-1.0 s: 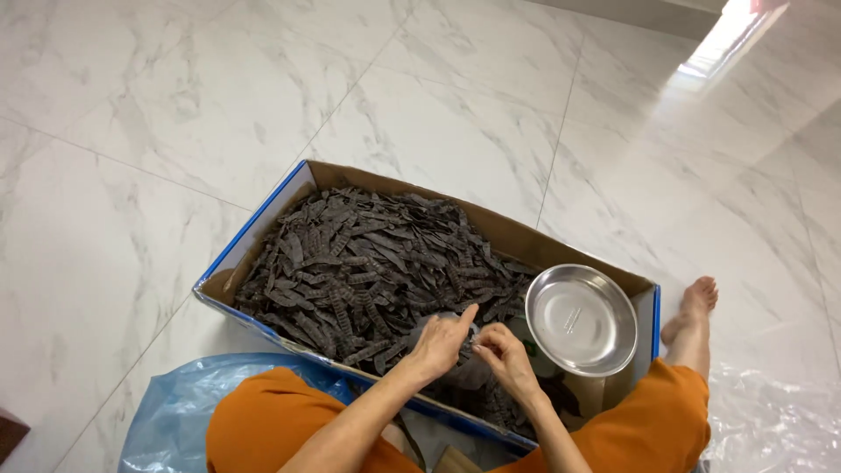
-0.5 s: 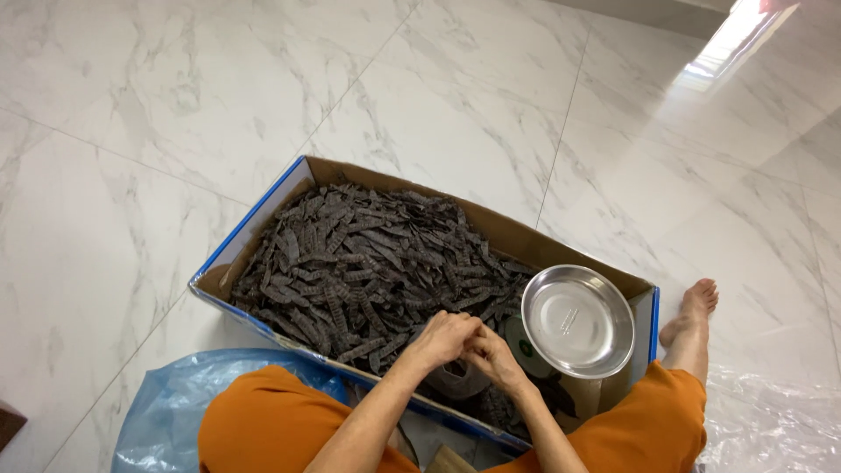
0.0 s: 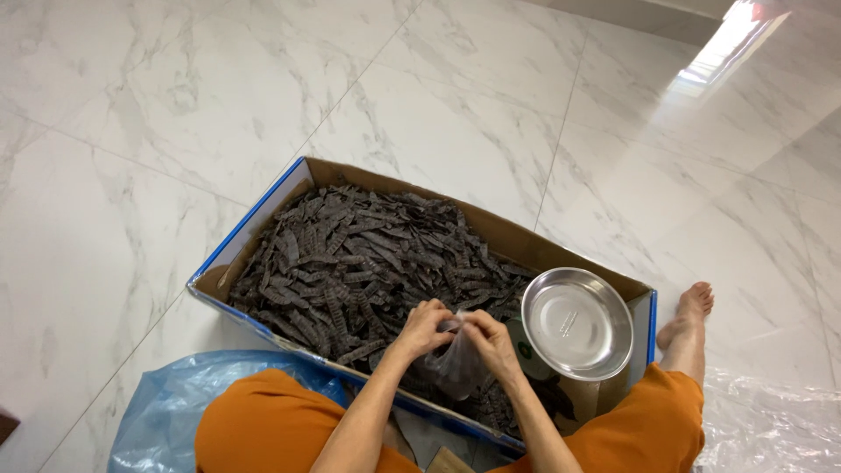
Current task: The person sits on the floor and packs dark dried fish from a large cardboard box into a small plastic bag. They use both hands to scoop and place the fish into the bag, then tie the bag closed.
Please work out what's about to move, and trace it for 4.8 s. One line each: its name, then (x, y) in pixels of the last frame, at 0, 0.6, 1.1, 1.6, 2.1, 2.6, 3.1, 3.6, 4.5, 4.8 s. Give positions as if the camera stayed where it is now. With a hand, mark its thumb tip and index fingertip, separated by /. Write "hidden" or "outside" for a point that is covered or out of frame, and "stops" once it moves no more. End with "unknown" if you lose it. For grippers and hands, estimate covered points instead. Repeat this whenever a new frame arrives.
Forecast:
small clear plastic bag of dried fish: (455, 360) (459, 363) (455, 346) stops
left hand: (453, 338)/(454, 320) (458, 338)/(463, 337) (461, 342)/(458, 336) (459, 345)/(456, 342) (465, 343)/(463, 341) (477, 348)/(475, 344) (472, 353)/(473, 351) (469, 350)/(467, 344) stops
right hand: (464, 329)/(458, 323) (469, 347)/(471, 349) (466, 341)/(464, 347) (465, 346)/(464, 349) (472, 357)/(475, 352) (479, 361)/(480, 355) (476, 353)/(479, 349) (471, 358)/(475, 349) (475, 355)/(476, 354) (475, 351)/(475, 354)

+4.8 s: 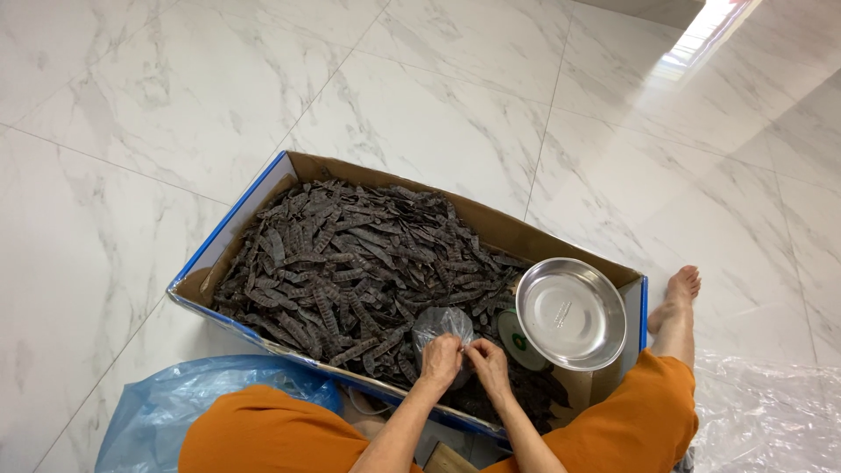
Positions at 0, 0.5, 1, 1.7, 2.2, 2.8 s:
small clear plastic bag of dried fish: (443, 340) (442, 339) (444, 337) (464, 349) (460, 348) (471, 353)
left hand: (457, 351)/(457, 348) (456, 351)/(456, 347) (457, 353)/(459, 350) (461, 353)/(458, 340) (474, 358)/(471, 342) (469, 364)/(465, 344)
right hand: (467, 349)/(467, 352) (462, 356)/(462, 348) (463, 360)/(463, 353) (468, 357)/(468, 360) (478, 354)/(477, 359) (465, 367)/(474, 360)

